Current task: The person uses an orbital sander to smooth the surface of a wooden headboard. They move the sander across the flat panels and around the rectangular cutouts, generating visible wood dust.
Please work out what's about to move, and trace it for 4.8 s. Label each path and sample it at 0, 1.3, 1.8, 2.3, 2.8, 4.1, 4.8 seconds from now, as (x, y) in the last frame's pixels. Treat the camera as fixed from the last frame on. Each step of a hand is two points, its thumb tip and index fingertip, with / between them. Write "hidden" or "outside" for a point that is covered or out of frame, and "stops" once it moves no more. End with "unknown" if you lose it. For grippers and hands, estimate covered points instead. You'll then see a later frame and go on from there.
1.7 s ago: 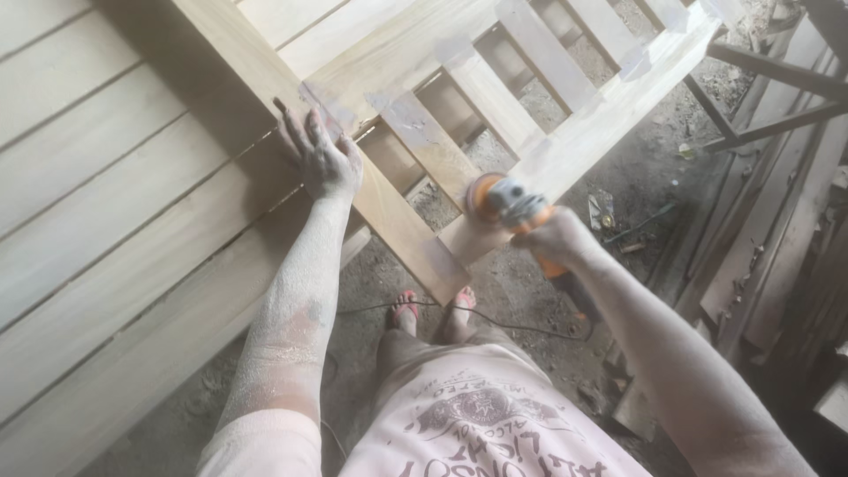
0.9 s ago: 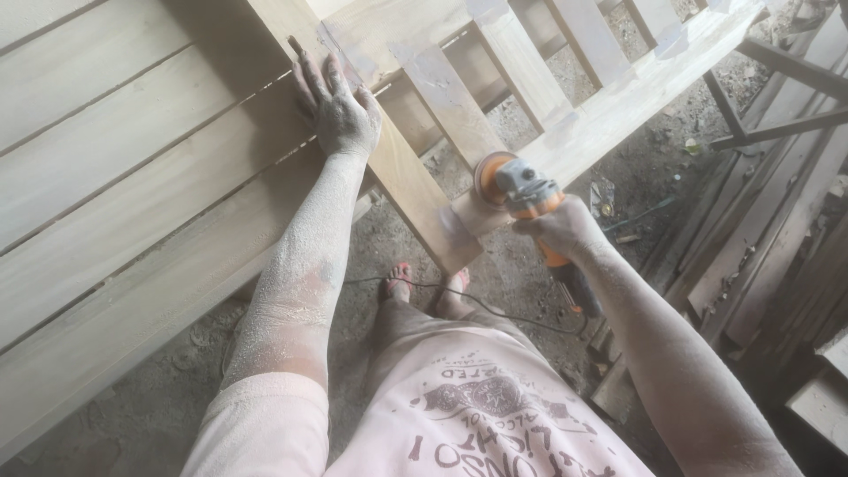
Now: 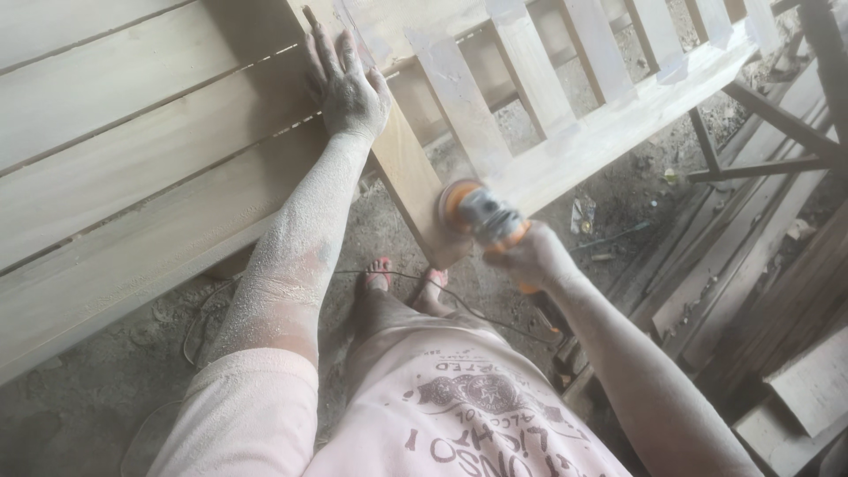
orange and grey corded sander: (505, 240) (529, 219) (511, 234) (497, 219) (567, 172) (574, 175) (625, 161)
left hand: (370, 69)/(343, 28) (368, 60)/(340, 19) (370, 61)/(344, 18) (370, 57)/(342, 13) (361, 61)/(335, 17) (354, 77)/(327, 37) (364, 79)/(337, 39)
right hand: (494, 256)/(502, 245) (504, 246)/(517, 232) (503, 251)/(508, 238) (489, 245)/(501, 235) (553, 190)/(559, 182) (564, 192)/(568, 182) (606, 168)/(615, 159)

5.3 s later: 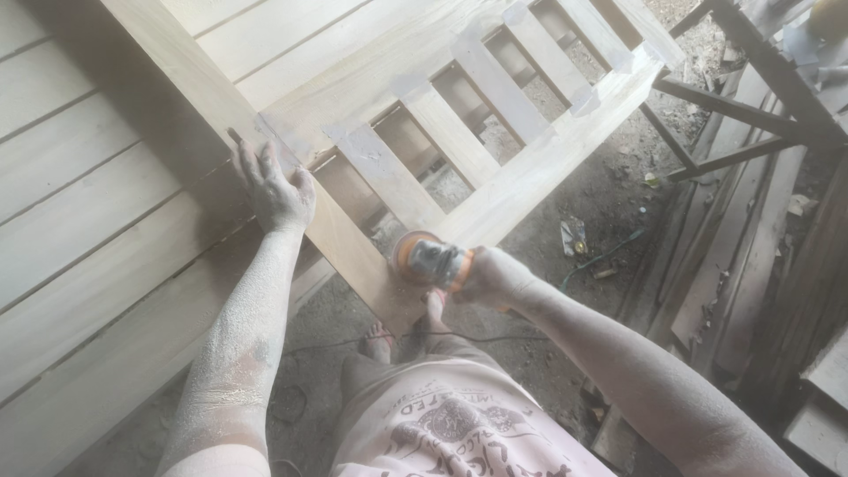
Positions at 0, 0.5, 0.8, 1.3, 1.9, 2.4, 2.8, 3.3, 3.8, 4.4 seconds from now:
orange and grey corded sander: (460, 270) (567, 169) (612, 132) (616, 127) (649, 125) (678, 98) (666, 95) (647, 132) (693, 95) (616, 164)
left hand: (297, 168)/(269, 139) (310, 160)/(284, 132) (321, 162)/(292, 137) (330, 164)/(300, 140) (334, 162)/(304, 136) (329, 171)/(296, 148) (325, 171)/(295, 152) (330, 165)/(298, 147) stops
right hand: (459, 294)/(467, 278) (550, 185)/(561, 174) (595, 148)/(608, 139) (599, 140)/(605, 133) (632, 134)/(641, 131) (657, 103)/(667, 103) (641, 109)/(651, 107) (631, 151)/(633, 137) (673, 106)/(690, 99) (602, 176)/(606, 156)

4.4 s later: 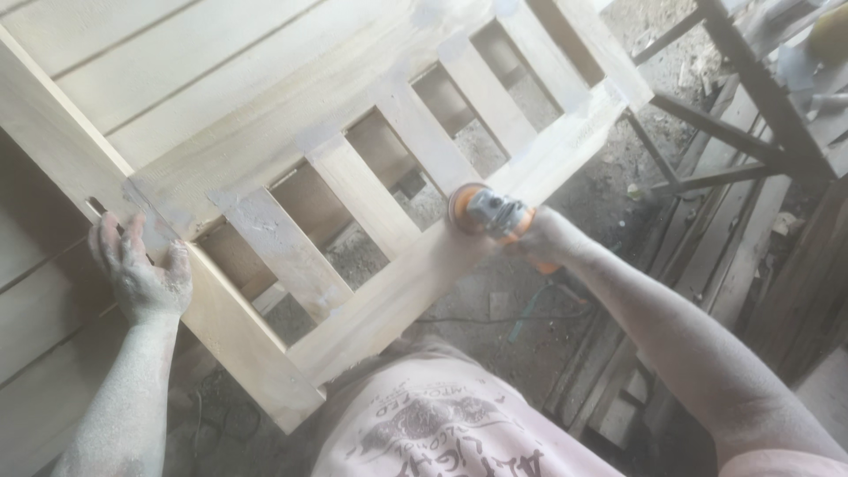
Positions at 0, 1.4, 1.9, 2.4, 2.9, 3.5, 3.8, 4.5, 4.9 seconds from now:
orange and grey corded sander: (522, 229) (600, 162) (528, 221) (620, 159) (658, 142) (660, 168) (638, 172) (654, 140) (591, 199)
left hand: (182, 239)/(139, 215) (183, 244)/(144, 215) (180, 239)/(142, 215) (149, 262)/(117, 235) (127, 278)/(106, 261) (127, 265)/(108, 247) (141, 259)/(120, 241) (141, 262)/(115, 247) (154, 235)/(119, 218)
right hand: (506, 244)/(514, 218) (572, 174)/(592, 159) (515, 242)/(517, 232) (599, 169)/(615, 160) (633, 147)/(651, 139) (640, 160)/(652, 151) (626, 166)/(634, 157) (626, 152)/(643, 144) (577, 213)/(583, 198)

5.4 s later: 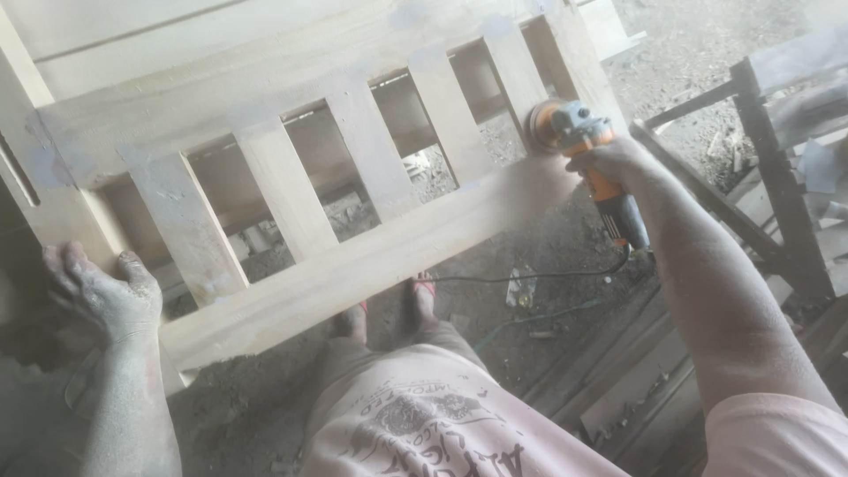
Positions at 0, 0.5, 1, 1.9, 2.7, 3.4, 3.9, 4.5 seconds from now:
orange and grey corded sander: (596, 156) (573, 172) (561, 164) (593, 198) (395, 259) (344, 258) (526, 256) (596, 190)
left hand: (129, 259)/(70, 247) (126, 276)/(68, 278) (109, 291)/(56, 292) unknown
right hand: (569, 168)/(586, 155) (551, 197)/(565, 177) (540, 193)/(544, 184) (575, 190)/(577, 184) (384, 281)/(394, 269) (343, 267)/(344, 260) (508, 256)/(518, 253) (564, 185)/(572, 182)

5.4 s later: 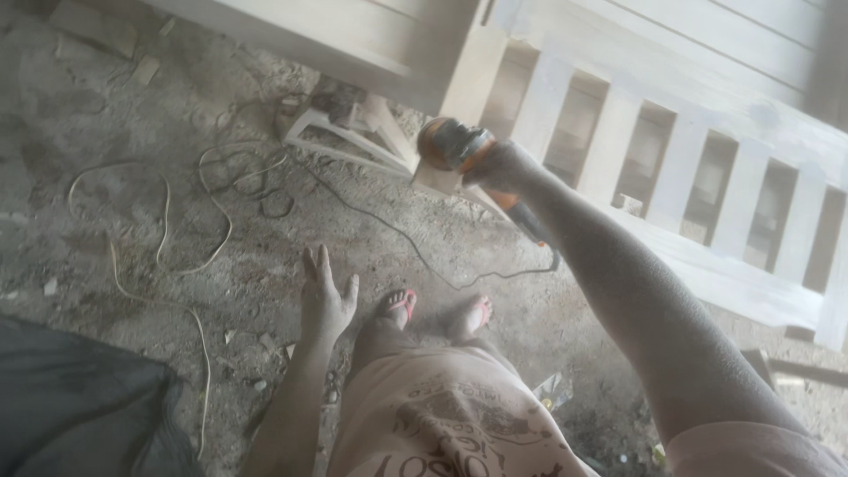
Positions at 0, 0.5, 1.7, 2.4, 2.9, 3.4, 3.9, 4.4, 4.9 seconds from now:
orange and grey corded sander: (486, 170) (471, 154) (492, 112) (514, 42) (487, 196) (564, 108) (609, 50) (589, 111) (613, 85)
left hand: (353, 279)/(319, 248) (314, 412)/(296, 412) (326, 377)/(316, 375) (347, 409)/(336, 413) (286, 352)/(281, 353) (363, 304)/(352, 291) (472, 217)/(455, 206) (449, 158)/(439, 155) (388, 76)/(365, 46)
right hand: (480, 187)/(477, 169) (453, 186)/(467, 165) (479, 130)/(472, 128) (493, 69)/(486, 55) (479, 217)/(481, 201) (553, 127)/(542, 120) (582, 71)/(574, 59) (588, 117)/(582, 98) (559, 107)/(574, 102)

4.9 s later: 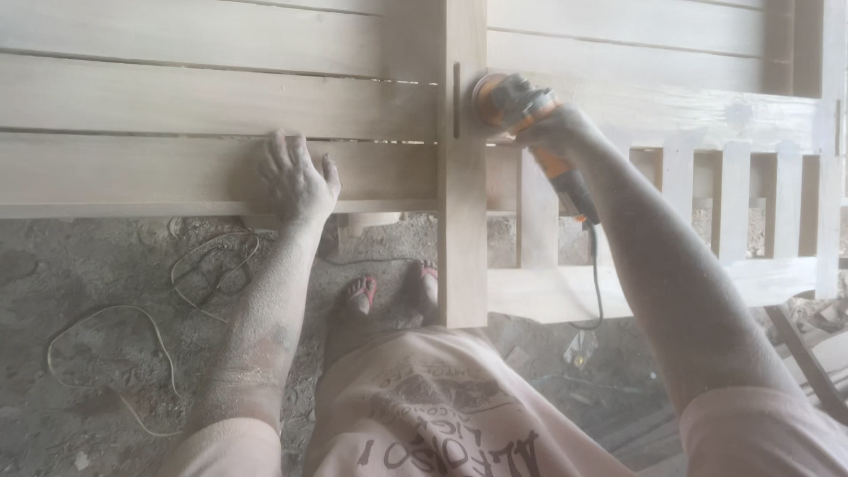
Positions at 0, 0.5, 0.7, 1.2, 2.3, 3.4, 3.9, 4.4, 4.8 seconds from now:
orange and grey corded sander: (543, 136) (540, 129) (513, 123) (543, 125) (540, 133) (519, 124) (498, 109) (561, 146) (496, 125)
left hand: (326, 166)/(296, 142) (333, 167)/(302, 141) (333, 167)/(304, 139) (333, 167)/(306, 139) (329, 161)/(300, 134) (295, 138)/(280, 120) (302, 139)/(266, 119) (305, 142)/(267, 121) (304, 136)/(268, 112)
right hand: (496, 165)/(511, 154) (511, 131)/(525, 125) (491, 120)/(507, 110) (516, 118)/(534, 117) (510, 134)/(528, 128) (498, 135)/(501, 125) (487, 139)/(485, 124) (534, 149)/(541, 138) (472, 134)/(484, 129)

